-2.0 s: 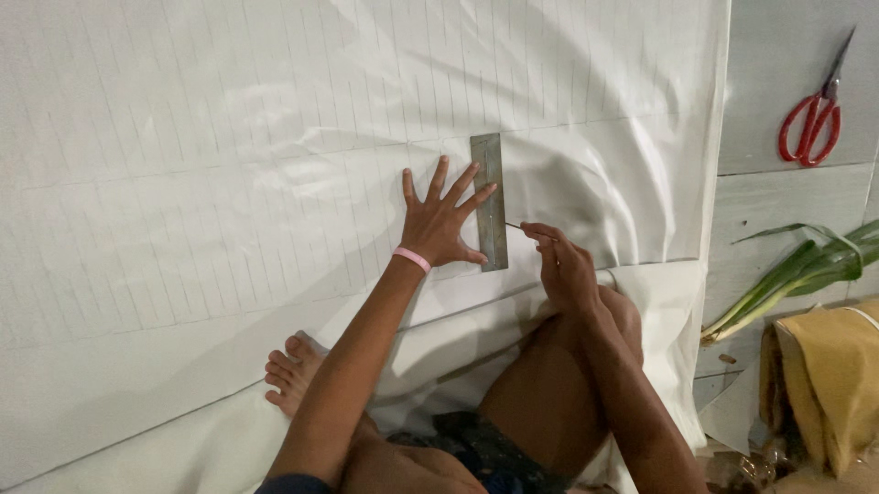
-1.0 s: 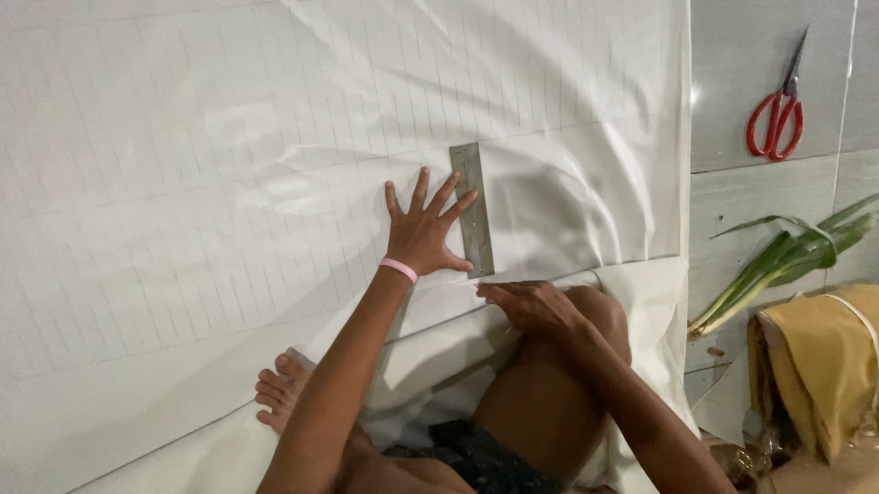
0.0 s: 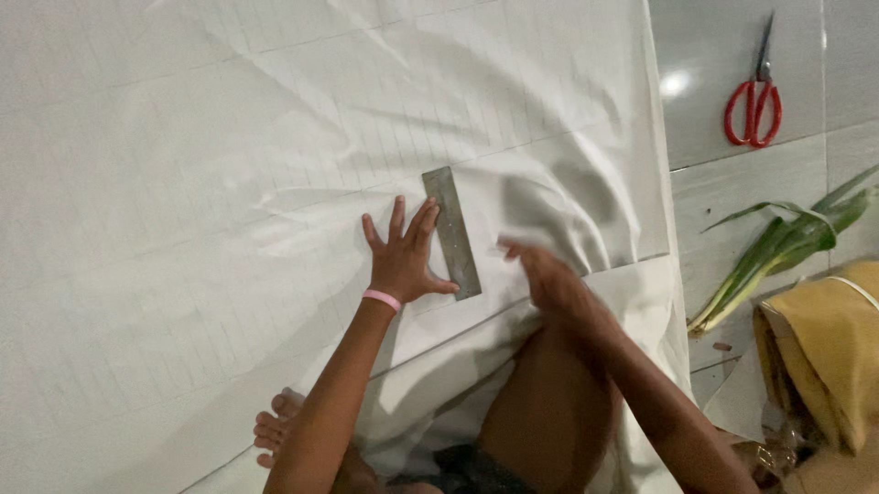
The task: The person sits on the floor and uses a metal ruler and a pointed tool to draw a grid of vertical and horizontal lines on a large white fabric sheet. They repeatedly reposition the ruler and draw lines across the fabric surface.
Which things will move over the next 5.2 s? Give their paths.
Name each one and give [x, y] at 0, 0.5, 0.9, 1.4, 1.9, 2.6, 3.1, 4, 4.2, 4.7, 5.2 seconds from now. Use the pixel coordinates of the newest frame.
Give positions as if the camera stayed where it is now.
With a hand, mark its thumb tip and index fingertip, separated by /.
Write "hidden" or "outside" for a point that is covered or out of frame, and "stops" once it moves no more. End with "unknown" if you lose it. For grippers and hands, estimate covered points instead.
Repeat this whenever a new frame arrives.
wide metal ruler: [452, 233] [447, 234] [453, 233] [482, 226] [481, 225] [482, 224] [484, 223] [481, 223] [452, 223] [374, 277] [402, 240]
thin pointed marking tool: [505, 246] [531, 230] [552, 218] [579, 201] [562, 189] [510, 172] [509, 294] [512, 294] [525, 247] hidden hidden
left hand: [456, 295]/[433, 205] [453, 296]/[428, 206] [458, 294]/[447, 217] [485, 289]/[483, 213] [484, 288]/[483, 212] [485, 286]/[484, 210] [486, 287]/[485, 210] [485, 286]/[484, 210] [461, 258]/[460, 220] [363, 291]/[343, 264] [286, 365]/[307, 349]
right hand: [527, 258]/[511, 249] [558, 159]/[556, 127] [520, 181]/[511, 153] [605, 204]/[582, 202] [590, 206]/[571, 195] [522, 185]/[514, 171] [535, 311]/[513, 294] [526, 298]/[502, 284] [539, 272]/[527, 257] [418, 314]/[415, 292] [407, 278]/[402, 281]

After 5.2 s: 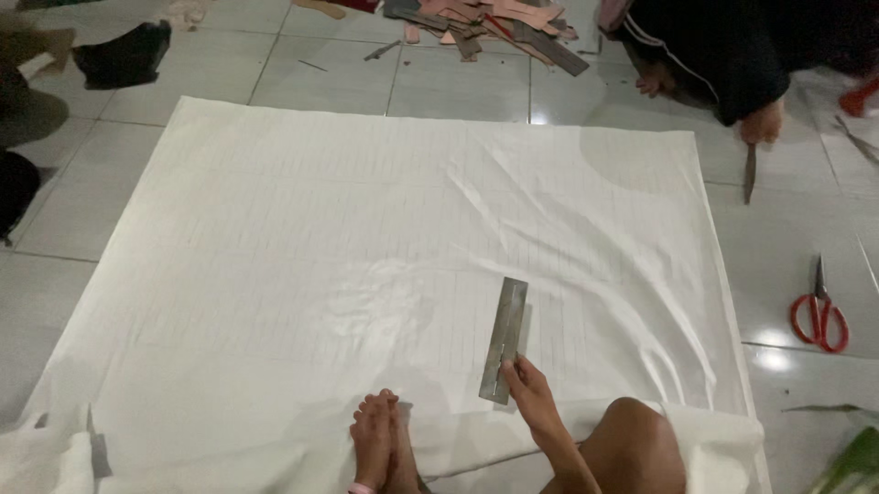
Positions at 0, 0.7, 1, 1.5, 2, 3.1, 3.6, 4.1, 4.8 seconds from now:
wide metal ruler: [504, 340] [508, 363] [531, 374] [471, 106] [470, 109] [470, 109] hidden hidden hidden
narrow gray strap template: [382, 49] [382, 49] [382, 49] [382, 49] [382, 68] [584, 351] stops
left hand: [384, 400]/[397, 402] [416, 245]/[395, 241] [415, 199]/[404, 214] [418, 221]/[404, 227] [427, 240]/[413, 245] [492, 312]/[492, 296] [600, 399]/[607, 363] [539, 361]/[548, 342] outside
right hand: [504, 362]/[496, 368] [515, 381]/[509, 390] [530, 379]/[528, 383] [453, 103]/[465, 91] [378, 63]/[382, 55] outside outside [705, 368]/[735, 357] outside

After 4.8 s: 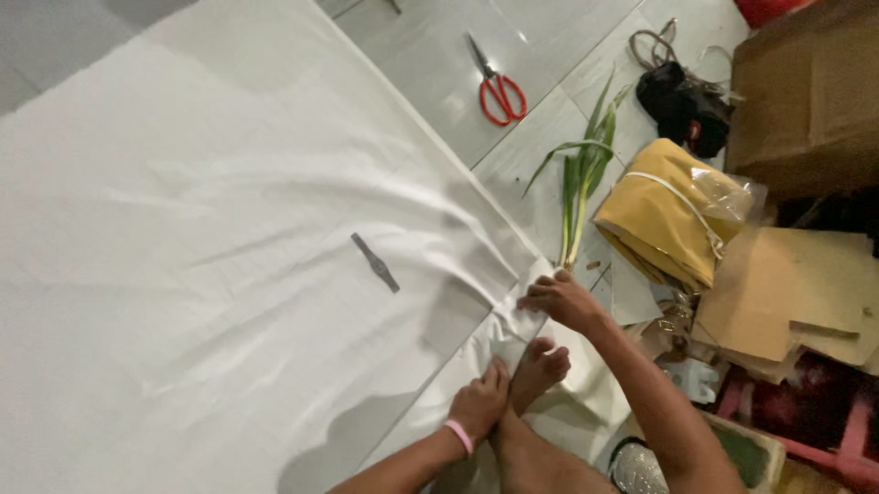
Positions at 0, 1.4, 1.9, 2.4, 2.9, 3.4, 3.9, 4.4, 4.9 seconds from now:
thin pointed marking tool: hidden [485, 180] hidden hidden hidden hidden [399, 208] [378, 217] [355, 227]
narrow gray strap template: [375, 262] [371, 272] [362, 271] stops
left hand: [493, 378]/[494, 352] [395, 284]/[376, 262] [359, 292]/[322, 266] [380, 295]/[334, 260] [382, 291]/[335, 259] [383, 292]/[335, 259] [376, 277]/[356, 253] [376, 289]/[363, 261] [376, 284]/[365, 254]
right hand: [542, 304]/[515, 302] [465, 185]/[474, 176] [387, 294]/[360, 260] [382, 292]/[357, 263] [381, 292]/[356, 263] [382, 291]/[355, 262] [376, 222]/[365, 218] [386, 284]/[379, 286] [339, 232]/[328, 239]

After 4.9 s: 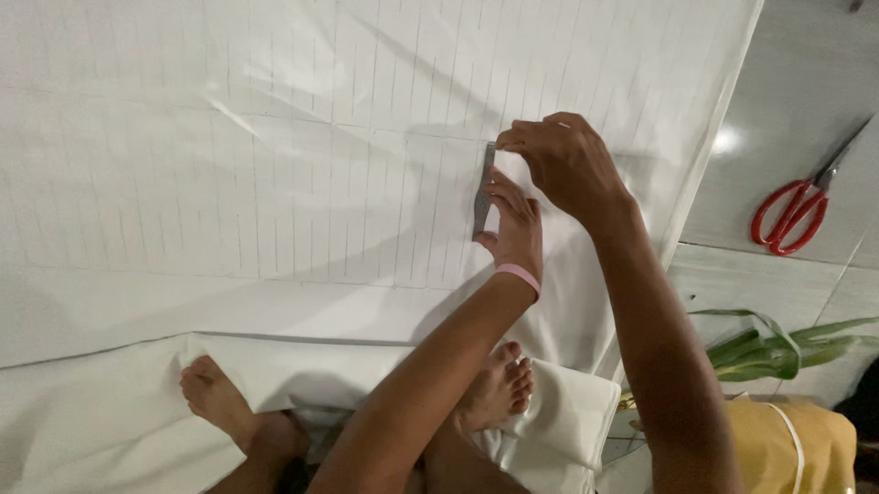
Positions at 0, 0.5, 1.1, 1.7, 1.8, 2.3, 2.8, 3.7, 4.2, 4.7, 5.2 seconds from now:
thin pointed marking tool: [534, 166] [506, 149] [483, 250] [493, 207] [492, 204] [538, 209] [543, 212] hidden hidden [524, 160] [502, 252]
narrow gray strap template: [483, 192] [483, 194] [482, 194] [482, 193] [482, 193] [501, 194] [501, 197] [502, 189] [500, 194] stops
left hand: [478, 227]/[502, 192] [471, 235]/[486, 182] [473, 239]/[490, 176] [474, 241]/[485, 172] [473, 242]/[484, 172] [494, 246]/[506, 178] [495, 251]/[508, 184] [527, 239]/[531, 199] [496, 228]/[520, 188] [494, 216]/[508, 186] [490, 239]/[504, 189]
right hand: [516, 154]/[501, 148] [525, 156]/[514, 148] [506, 264]/[492, 255] [508, 219]/[500, 209] [509, 214]/[500, 205] [569, 222]/[550, 212] [571, 222]/[558, 211] [507, 250]/[498, 244] [532, 144]/[522, 141] [538, 181]/[524, 170] [525, 267]/[512, 257]

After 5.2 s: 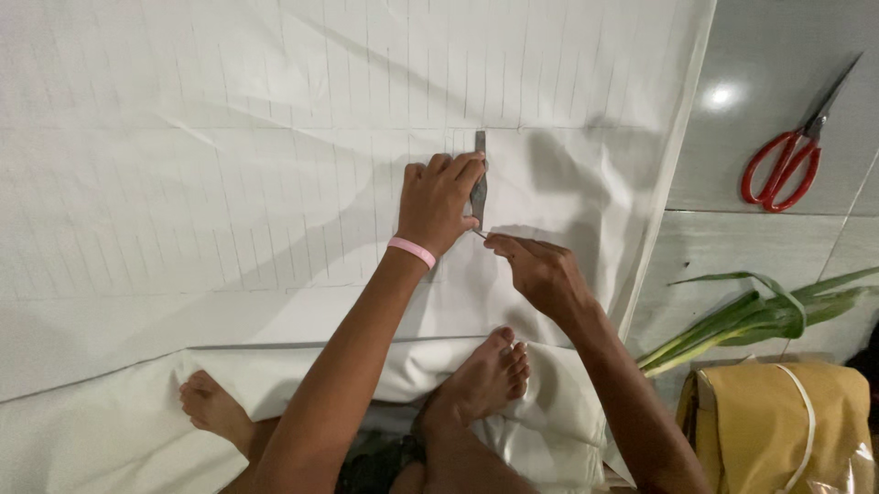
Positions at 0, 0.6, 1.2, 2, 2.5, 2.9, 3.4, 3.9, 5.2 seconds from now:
thin pointed marking tool: [485, 237] [494, 196] [494, 193] [530, 229] [540, 219] [559, 170] hidden hidden [515, 197]
narrow gray strap template: [479, 181] [479, 181] [479, 181] [498, 182] [499, 183] [502, 155] [499, 173] [498, 180] [499, 180]
left hand: [473, 225]/[479, 173] [475, 227]/[478, 174] [476, 227]/[476, 176] [493, 232]/[500, 159] [497, 234]/[501, 164] [502, 206]/[508, 168] [520, 219]/[523, 168] [516, 205]/[516, 176] [495, 226]/[502, 162]
right hand: [509, 250]/[494, 242] [513, 208]/[502, 199] [509, 216]/[498, 209] [548, 243]/[539, 228] [558, 232]/[551, 219] [577, 180]/[564, 170] [505, 233]/[501, 234] [527, 135]/[520, 133] [533, 207]/[521, 198]

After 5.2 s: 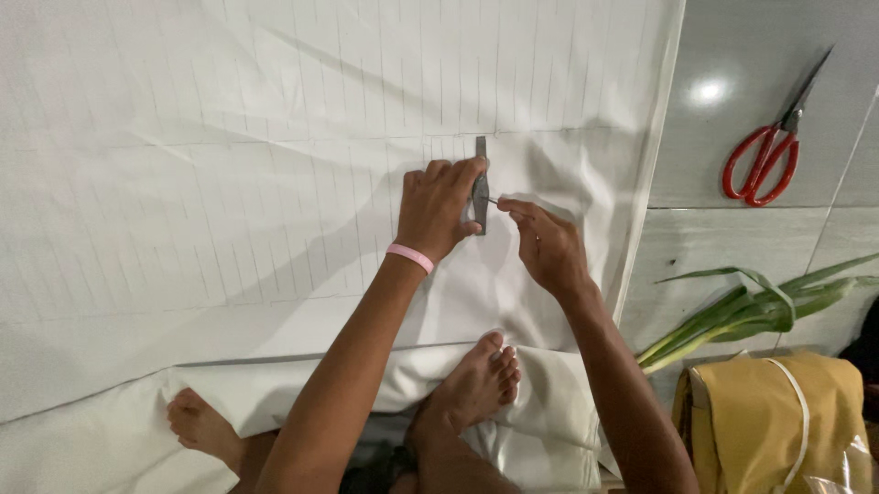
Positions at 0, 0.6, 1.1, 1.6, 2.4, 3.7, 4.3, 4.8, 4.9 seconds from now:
thin pointed marking tool: [497, 202] [539, 200] [544, 198] [544, 167] hidden [516, 202] [545, 194] [562, 197] [563, 198]
narrow gray strap template: [481, 185] [501, 185] [501, 186] [503, 158] [500, 186] [500, 185] [512, 187] stops
left hand: [480, 231]/[483, 167] [498, 237]/[500, 181] [498, 239]/[501, 175] [510, 203]/[516, 175] [498, 224]/[517, 183] [501, 231]/[502, 165] [510, 238]/[507, 180] [515, 238]/[520, 168] [515, 237]/[519, 168]
right hand: [516, 211]/[503, 203] [563, 211]/[553, 200] [570, 208]/[560, 197] [561, 176]/[547, 169] [525, 139]/[513, 139] [534, 217]/[524, 207] [571, 203]/[558, 194] [592, 205]/[581, 196] [592, 206]/[581, 197]

